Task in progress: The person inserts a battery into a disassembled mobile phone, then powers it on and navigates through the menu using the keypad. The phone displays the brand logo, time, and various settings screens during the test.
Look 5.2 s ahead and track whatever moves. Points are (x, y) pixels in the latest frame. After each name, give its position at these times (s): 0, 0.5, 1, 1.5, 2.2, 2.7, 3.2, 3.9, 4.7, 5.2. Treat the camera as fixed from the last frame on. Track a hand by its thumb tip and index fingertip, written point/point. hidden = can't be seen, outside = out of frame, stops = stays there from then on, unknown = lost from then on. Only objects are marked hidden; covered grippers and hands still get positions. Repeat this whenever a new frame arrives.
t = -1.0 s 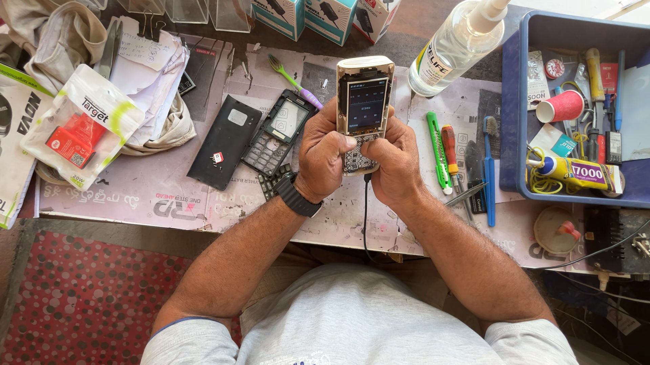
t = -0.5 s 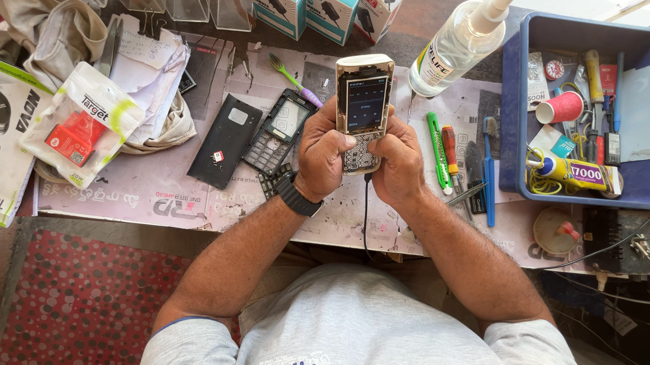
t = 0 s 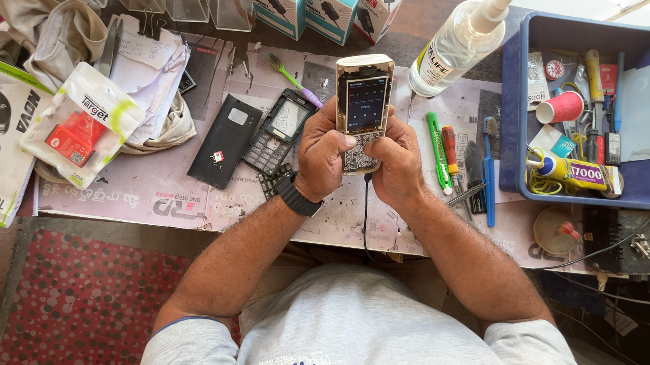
right hand: (373, 150)/(360, 130) (362, 146)/(357, 127) (361, 145)/(355, 127) (364, 147)/(356, 131) (373, 148)/(361, 133) stops

